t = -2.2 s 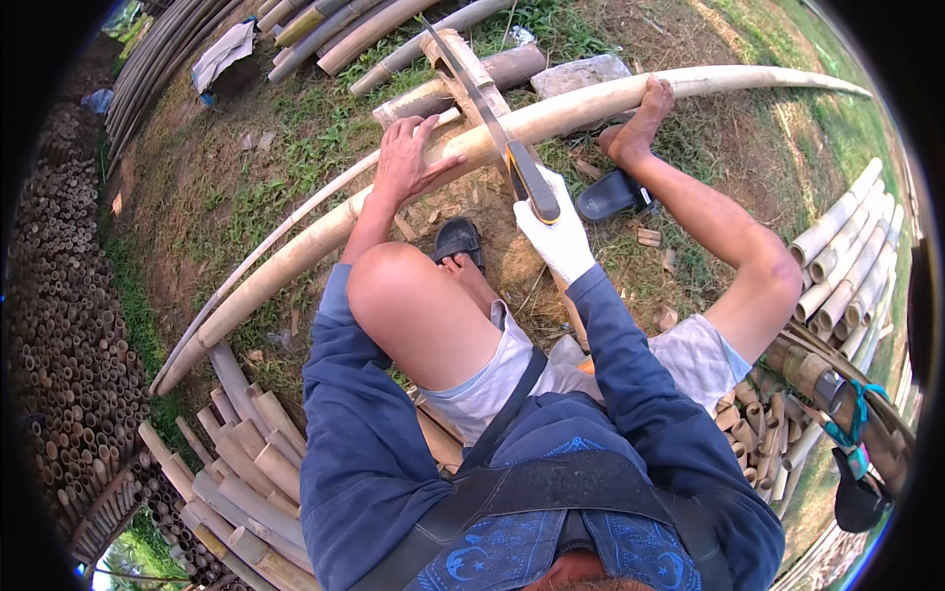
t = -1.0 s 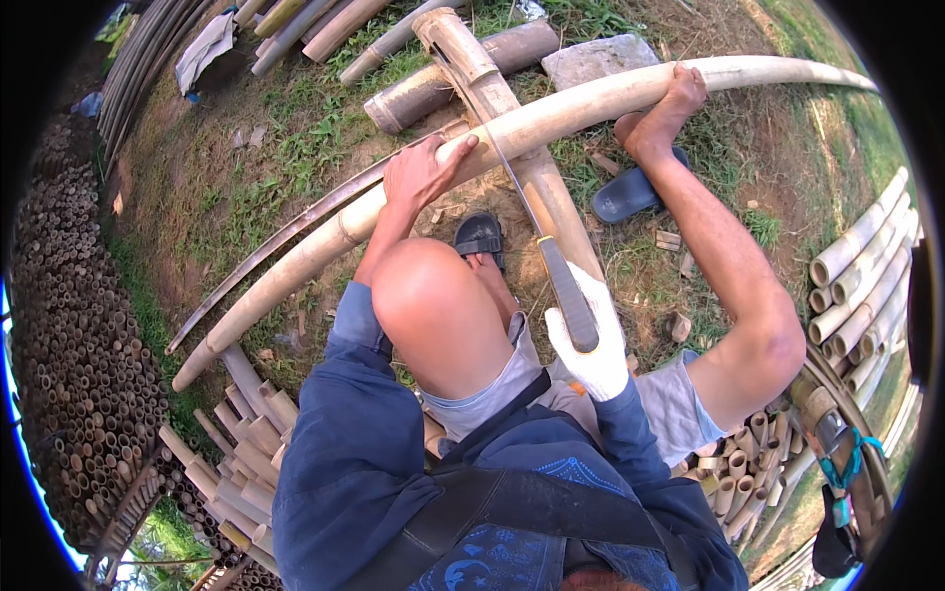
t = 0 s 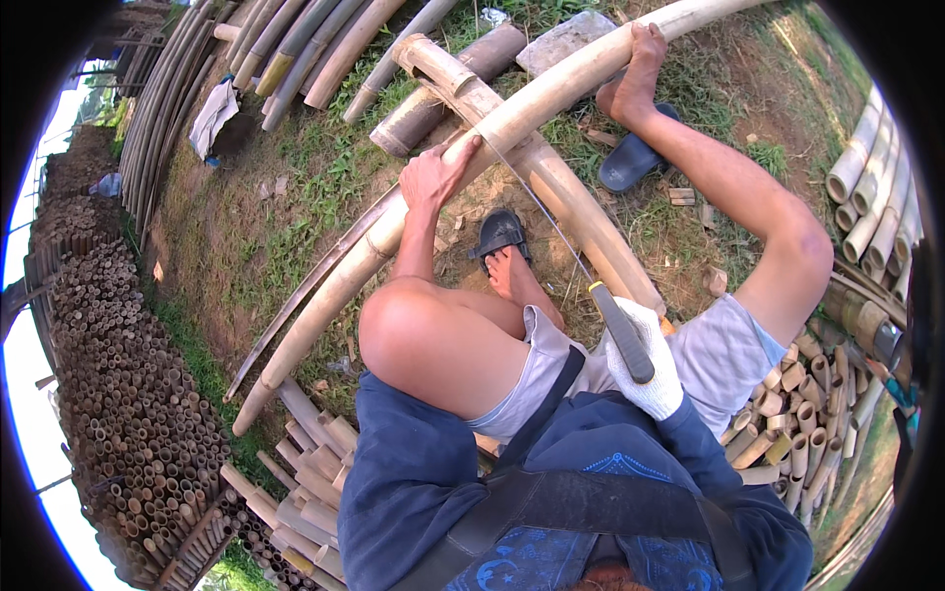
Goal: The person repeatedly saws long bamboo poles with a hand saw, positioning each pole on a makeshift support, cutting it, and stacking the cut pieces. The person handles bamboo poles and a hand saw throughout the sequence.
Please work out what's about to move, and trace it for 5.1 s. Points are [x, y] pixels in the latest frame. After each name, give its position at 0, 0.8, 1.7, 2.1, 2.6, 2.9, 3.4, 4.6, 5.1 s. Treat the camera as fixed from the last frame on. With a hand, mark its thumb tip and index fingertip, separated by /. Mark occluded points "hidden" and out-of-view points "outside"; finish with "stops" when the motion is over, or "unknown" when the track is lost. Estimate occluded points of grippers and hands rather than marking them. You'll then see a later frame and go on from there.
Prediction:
hand saw with yellow and black handle: [569, 248] [490, 148] [583, 219] [571, 251] [553, 223] [509, 157] [544, 204] [509, 150] [535, 190]
long pale bamboo pole: [569, 80] [565, 75] [568, 91] [543, 86] [556, 80] [561, 77] [553, 82] [572, 75] [562, 80]
left hand: [483, 166]/[443, 156] [475, 173]/[442, 145] [499, 173]/[464, 138] [473, 177]/[439, 146] [473, 176]/[444, 142] [477, 175]/[442, 145] [473, 176]/[437, 144] [486, 169]/[450, 138] [481, 175]/[445, 147]
right hand: [602, 335]/[606, 293] [515, 209]/[515, 164] [604, 266]/[604, 237] [623, 353]/[625, 313] [596, 314]/[601, 268] [548, 232]/[554, 186] [597, 291]/[600, 248] [547, 215]/[550, 176] [587, 270]/[586, 231]

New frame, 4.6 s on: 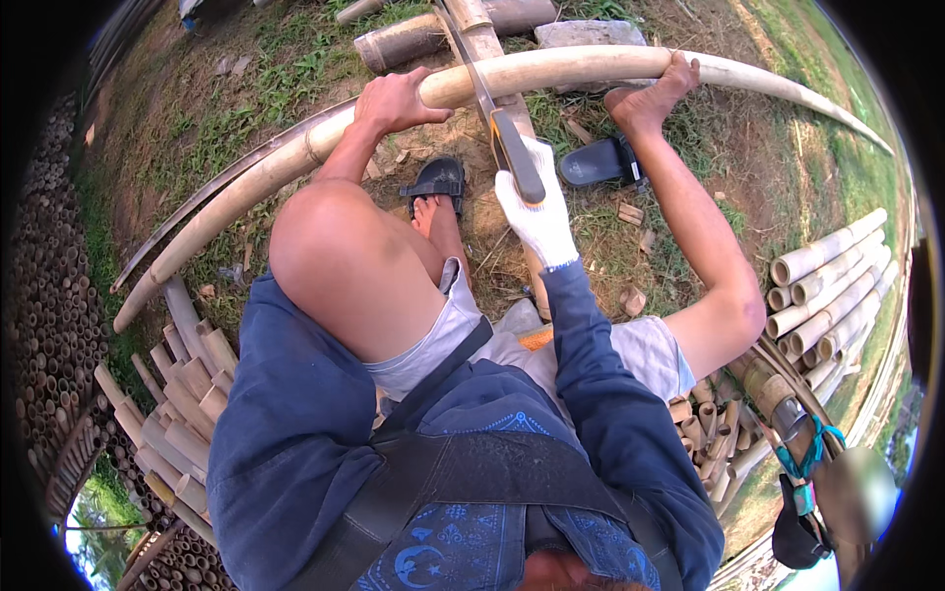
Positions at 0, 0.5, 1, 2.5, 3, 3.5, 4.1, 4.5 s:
hand saw with yellow and black handle: [487, 103] [496, 150] [517, 219] [501, 188] [479, 109] [473, 93] [467, 94] [470, 119]
long pale bamboo pole: [576, 65] [563, 65] [545, 66] [509, 59] [529, 64] [557, 60] [551, 60] [541, 63]
left hand: [449, 117]/[426, 75] [441, 120]/[417, 82] [436, 122]/[415, 81] [424, 111]/[403, 80] [437, 116]/[415, 78] [440, 112]/[415, 69] [436, 115]/[412, 72] [430, 119]/[408, 81]
right hand: [498, 178]/[517, 142] [518, 244]/[530, 207] [537, 322]/[554, 283] [506, 293]/[529, 247] [478, 190]/[496, 150] [487, 163]/[499, 129] [476, 161]/[488, 130] [492, 187]/[501, 158]

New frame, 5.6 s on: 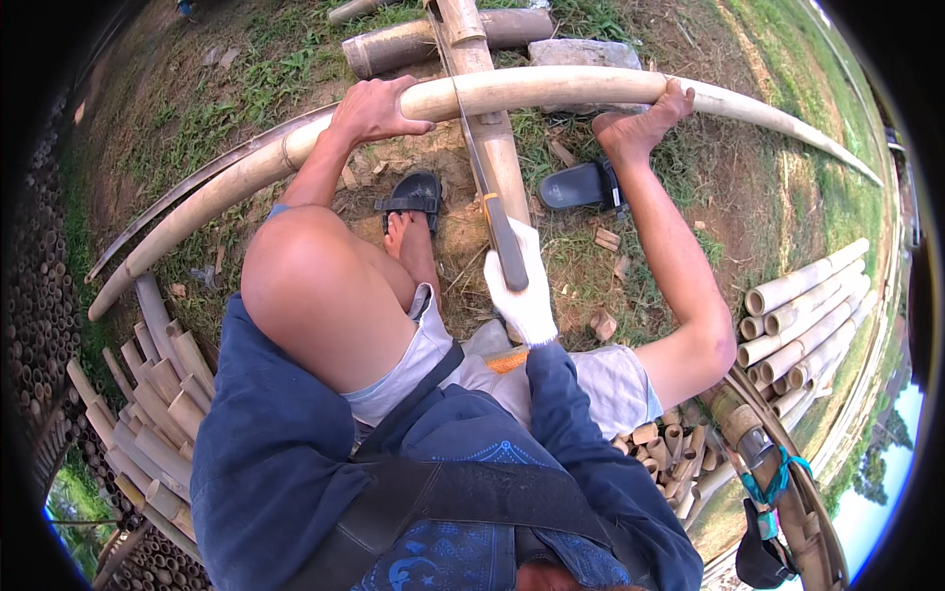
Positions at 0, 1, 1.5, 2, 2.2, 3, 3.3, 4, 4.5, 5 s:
hand saw with yellow and black handle: [478, 167] [499, 233] [474, 180] [495, 242] [475, 231] [491, 249] [452, 144] [493, 241] [450, 145] [448, 150]
long pale bamboo pole: [561, 86] [572, 92] [551, 76] [554, 81] [540, 80] [548, 88] [544, 88] [580, 105] [573, 99] [589, 92]
left hand: [426, 127]/[412, 87] [429, 134]/[422, 89] [410, 126]/[405, 80] [413, 126]/[406, 78] [401, 126]/[397, 79] [406, 134]/[401, 88] [409, 139]/[402, 89] [431, 150]/[429, 95] [414, 155]/[409, 96] [428, 141]/[430, 85]
right hand: [492, 274]/[507, 237] [502, 334]/[522, 299] [481, 277]/[498, 240] [501, 343]/[520, 304] [485, 329]/[506, 289] [503, 343]/[516, 307] [463, 226]/[477, 191] [501, 335]/[519, 298] [453, 221]/[472, 190] [442, 214]/[465, 186]

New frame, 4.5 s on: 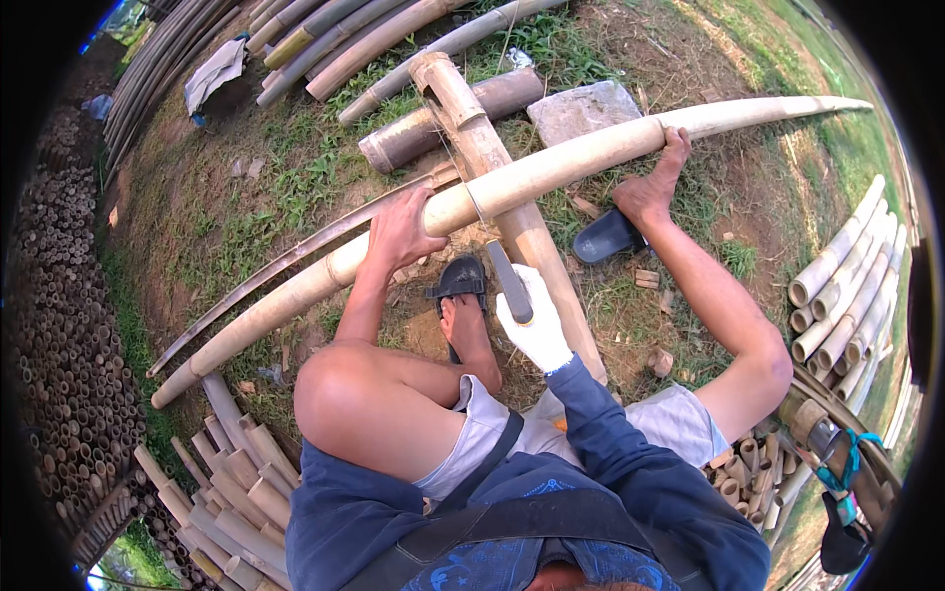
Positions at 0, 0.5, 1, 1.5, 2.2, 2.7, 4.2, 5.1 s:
hand saw with yellow and black handle: [484, 229] [485, 235] [518, 283] [504, 273] [506, 279] [497, 274] [503, 288] [503, 288]
long pale bamboo pole: [583, 157] [595, 145] [614, 161] [611, 160] [608, 165] [698, 151] stops
shorter pale bamboo section: hidden hidden hidden hidden hidden [274, 350] [214, 467] outside
left hand: [454, 243]/[436, 187] [463, 229]/[452, 173] [473, 237]/[463, 182] [454, 221]/[446, 167] [452, 263]/[452, 203] [477, 311]/[472, 228] [216, 557]/[198, 520] outside
right hand: [502, 300]/[513, 268] [490, 295]/[506, 265] [533, 378]/[550, 347] [523, 367]/[535, 338] [533, 379]/[532, 359] [459, 263]/[471, 234] [650, 27]/[627, 18] outside

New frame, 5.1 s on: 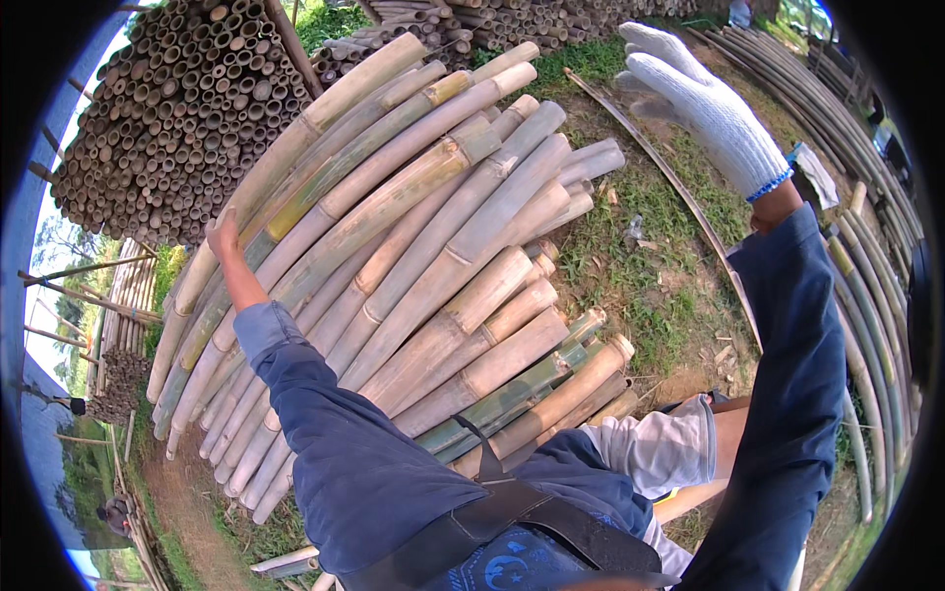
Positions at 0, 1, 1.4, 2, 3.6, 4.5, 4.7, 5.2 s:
hand saw with yellow and black handle: [742, 450] [742, 450] [742, 450] [742, 450] [742, 450] [724, 423] [719, 414] [748, 384]
long pale bamboo pole: [804, 557] [804, 557] [813, 547] [817, 548] [824, 421] [816, 446] stops
left hand: [230, 200]/[221, 213] [772, 395]/[784, 373] [771, 440]/[795, 430] [742, 280]/[764, 267] [753, 296]/[778, 284] [744, 385]/[732, 392] [733, 380]/[720, 383] [765, 349]/[753, 359]
right hand: [642, 58]/[622, 32] [717, 565]/[717, 560] [703, 532]/[709, 529] [756, 549]/[757, 543] [716, 520]/[718, 520] [716, 443]/[718, 443] [707, 435]/[710, 434] [707, 435]/[701, 426]

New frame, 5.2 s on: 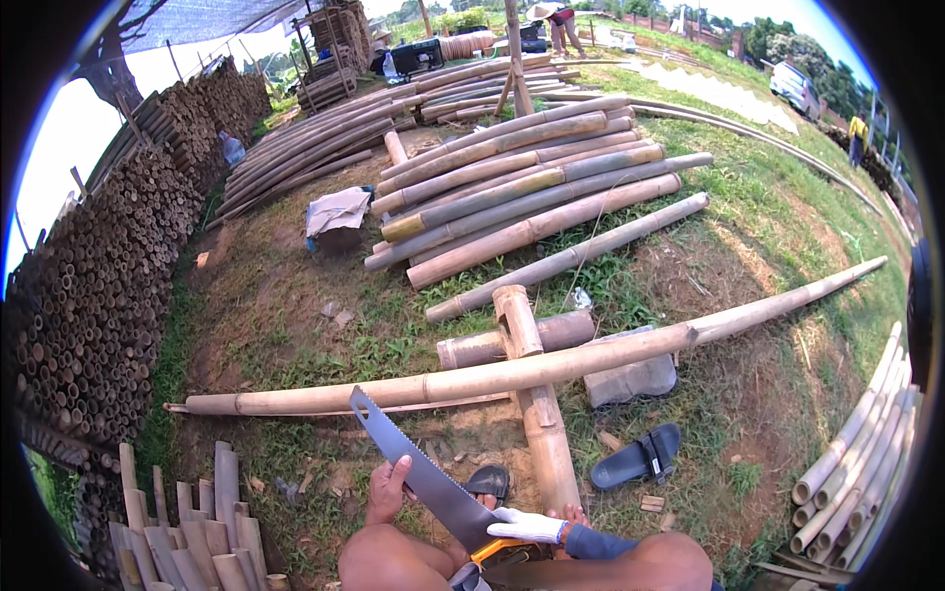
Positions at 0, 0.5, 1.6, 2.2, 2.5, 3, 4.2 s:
hand saw with yellow and black handle: [437, 488] [647, 384] [703, 497] stops
long pale bamboo pole: [561, 363] [577, 360] [590, 359] stops
thin split bamboo strip: [362, 412] [362, 412] hidden [432, 421] [435, 381] [423, 356] [434, 387]
left hand: [405, 454]/[418, 463] [497, 409]/[490, 361] [425, 392]/[429, 381] [419, 399]/[422, 392] [411, 392]/[413, 386] [417, 370]/[428, 350] [561, 404]/[560, 371]
right hand: [490, 528]/[488, 514] [645, 442]/[644, 427] [697, 500]/[714, 495] [682, 475]/[695, 468] [674, 466]/[685, 458] [586, 409]/[594, 370] [636, 390]/[633, 354]

